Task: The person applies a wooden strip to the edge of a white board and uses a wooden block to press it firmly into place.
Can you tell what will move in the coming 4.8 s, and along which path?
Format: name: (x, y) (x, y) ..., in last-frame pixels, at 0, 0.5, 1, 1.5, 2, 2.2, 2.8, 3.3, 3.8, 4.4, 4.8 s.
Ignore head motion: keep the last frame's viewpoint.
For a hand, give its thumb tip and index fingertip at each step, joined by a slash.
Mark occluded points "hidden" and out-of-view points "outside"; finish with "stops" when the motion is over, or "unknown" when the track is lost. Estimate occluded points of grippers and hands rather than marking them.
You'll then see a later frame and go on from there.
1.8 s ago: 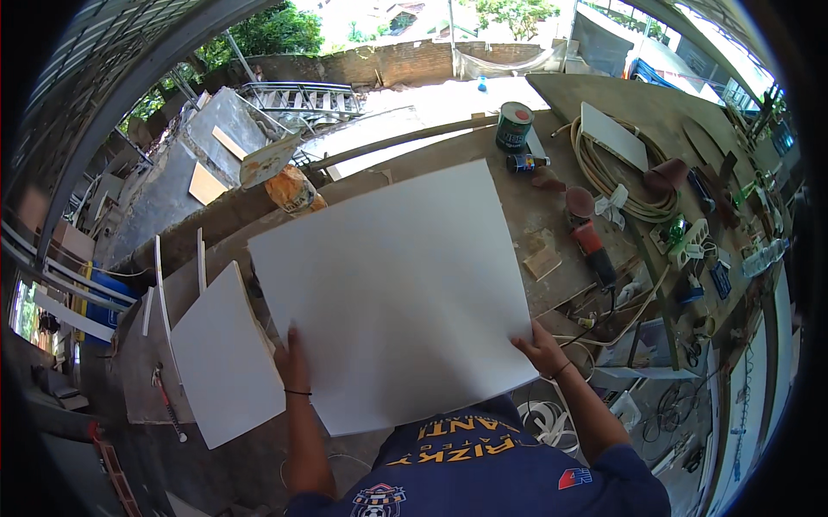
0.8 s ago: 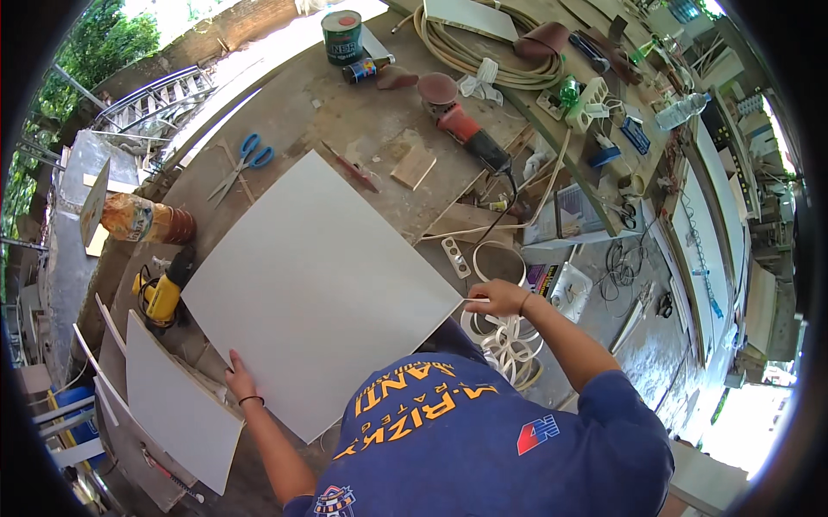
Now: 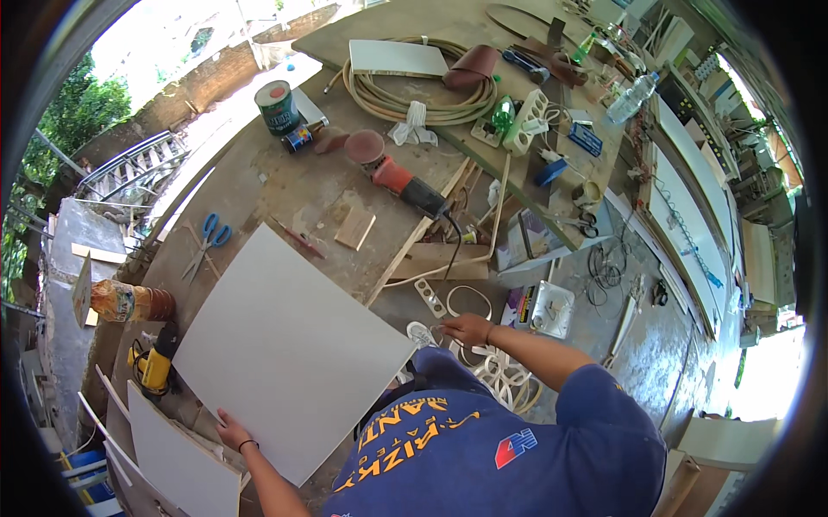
white square board: (287, 346) (282, 346) (281, 348) (279, 354) (279, 348) (280, 346) (285, 336) (298, 355) (302, 356) (306, 358) (304, 364)
long pale wooden edging strip: (463, 346) (491, 257) (453, 232) (449, 231) (452, 234) (475, 385) stops
small wooden block: (354, 227) (354, 227) (354, 227) (354, 227) (354, 227) (354, 227) (346, 229) (390, 388) (404, 378) (417, 354) (343, 441)
left hand: (217, 409)/(227, 422) (228, 398)/(217, 408) (288, 422)/(276, 430) (312, 451)/(312, 437) (316, 443)/(319, 431) (321, 447)/(326, 434) (300, 390)/(298, 403) (332, 320)/(292, 293) unknown
right hand: (443, 331)/(443, 329) (510, 195)/(512, 191) (455, 183)/(453, 182) (456, 168)/(452, 174) (459, 182)/(466, 183) (463, 208)/(474, 191) (363, 247)/(338, 226) (389, 393)/(392, 386) (411, 358)/(410, 359) (420, 338)/(418, 338) (346, 447)/(352, 429)

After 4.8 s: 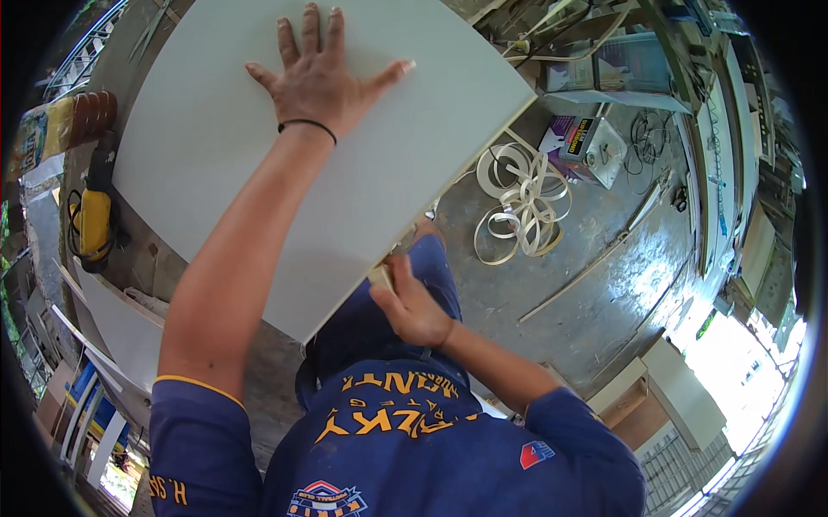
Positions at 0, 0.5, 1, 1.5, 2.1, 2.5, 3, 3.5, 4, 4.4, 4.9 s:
white square board: (323, 142) (313, 140) (298, 178) (284, 178) (276, 191) (270, 130) (278, 110) (261, 109) (280, 194) (376, 438) (412, 463)
small wooden block: (382, 279) (491, 157) (385, 255) (339, 326) (338, 309) (466, 326) (526, 150) (477, 34) (546, 23) (471, 255) (393, 418)
left hand: (404, 72)/(337, 11) (332, 184)/(305, 105) (341, 174)/(311, 92) (329, 155)/(287, 80) (344, 145)/(290, 74) (309, 137)/(305, 110) (288, 268)/(250, 261) (243, 251)/(254, 271) (248, 295)/(278, 283) (370, 442)/(387, 414) (467, 443)/(469, 424)
right hand: (384, 288)/(394, 257) (514, 121)/(482, 131) (381, 259)/(376, 242) (328, 338)/(338, 314) (326, 316)/(336, 303) (454, 319)/(465, 299) (522, 126)/(516, 112) (459, 47)/(459, 47) (499, 48)/(481, 46) (486, 260)/(469, 233) (383, 428)/(373, 414)

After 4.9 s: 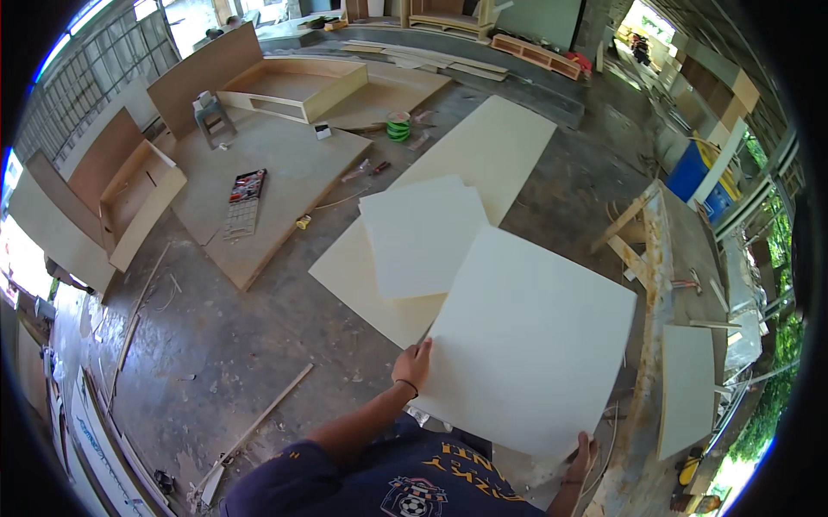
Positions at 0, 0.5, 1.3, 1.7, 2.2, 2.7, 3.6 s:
white square board: (528, 343) (461, 229) (480, 197) (473, 227) (599, 376) stops
white square board: (686, 388) (686, 388) (686, 388) (686, 388) (686, 388) (686, 388) (677, 415)
small wooden block: (578, 452) (515, 339) (463, 311) (464, 330) (497, 436) (532, 452) (643, 440)
left hand: (428, 339)/(423, 355) (367, 302)/(365, 320) (361, 281)/(362, 292) (380, 271)/(373, 272) (473, 318)/(467, 320) (613, 313)/(602, 308) (644, 438)/(637, 436)
right hand: (582, 434)/(581, 432) (516, 300)/(518, 309) (480, 269)/(481, 279) (494, 301)/(492, 309) (542, 442)/(534, 439) (566, 484)/(561, 480) (661, 432)/(653, 439)

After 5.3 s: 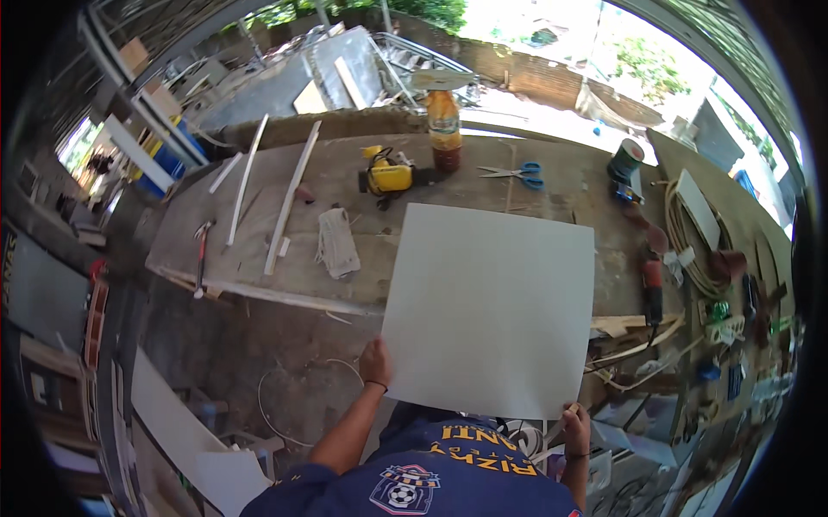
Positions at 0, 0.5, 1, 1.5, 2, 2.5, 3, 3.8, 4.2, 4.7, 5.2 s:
white square board: (489, 308) (477, 293) (481, 282) stops
long pale wooden edging strip: (621, 354) (621, 354) (621, 354) (621, 354) (652, 343) (637, 371) (481, 419) (488, 414) (376, 410) (351, 384) (298, 370)
small wooden block: (569, 414) (560, 393) (559, 380) (609, 293) (613, 276) stops
left hand: (376, 335)/(379, 345) (379, 318)/(380, 332) (375, 307)/(370, 316) (359, 349)/(367, 349) (344, 388)/(345, 390) (367, 404)/(362, 407) (484, 402)/(491, 393) (361, 388)/(370, 372) (274, 333)/(288, 356) (216, 305)/(216, 321) (210, 282)/(210, 307)
right hand: (566, 413)/(565, 407) (571, 376)/(567, 370) (565, 362)/(560, 362) (624, 294)/(612, 295) (667, 333)/(664, 336) (650, 353)/(651, 352) (477, 435)/(473, 432) (482, 452)/(480, 444) (461, 436)/(463, 433) (555, 485)/(563, 469) (338, 416)/(346, 416)

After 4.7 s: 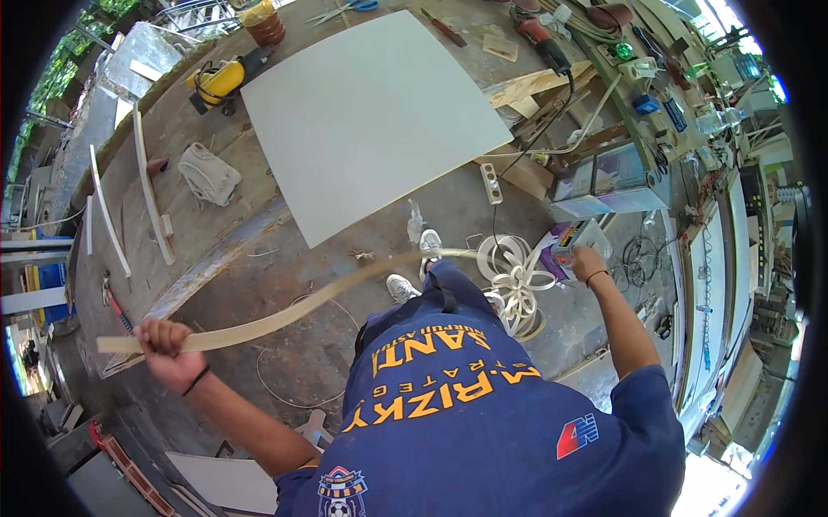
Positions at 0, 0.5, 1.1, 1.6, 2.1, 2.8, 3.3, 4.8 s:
long pale wooden edging strip: (317, 297) (251, 319) (279, 321) (251, 341) (262, 329) (315, 292) (365, 295) (408, 198)
left hand: (136, 325)/(148, 341) (95, 292)/(111, 320) (85, 344)/(98, 362) (82, 331)/(93, 350) (107, 328)/(117, 343) (225, 294)/(244, 308) (212, 306)/(229, 324) (329, 236)/(333, 232)
right hand: (576, 266)/(571, 248) (319, 326)/(329, 321) (467, 262)/(453, 253) (374, 338)/(383, 337) (370, 331)/(393, 335) (358, 295)/(363, 285) (549, 249)/(552, 238) (499, 173)/(505, 177)

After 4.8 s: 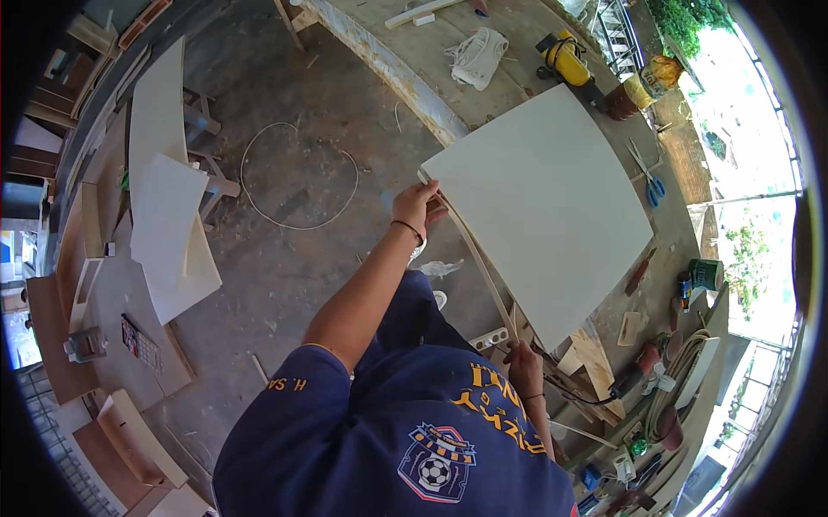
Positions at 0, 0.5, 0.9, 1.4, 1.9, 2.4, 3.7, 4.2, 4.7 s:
long pale wooden edging strip: (479, 258) (482, 261) (478, 263) (479, 261) (482, 260) (481, 256) (489, 273) stops
left hand: (435, 183)/(438, 186) (437, 176)/(438, 179) (436, 176)/(437, 179) (436, 176)/(436, 179) (436, 174)/(436, 178) (437, 174)/(429, 175) (464, 240)/(475, 233) (461, 240)/(468, 238) (468, 243)/(474, 235)
right hand: (515, 344)/(510, 351) (519, 337)/(513, 342) (513, 341)/(510, 345) (514, 338)/(511, 344) (513, 331)/(512, 339) (518, 328)/(515, 335) (512, 327)/(512, 336) stops

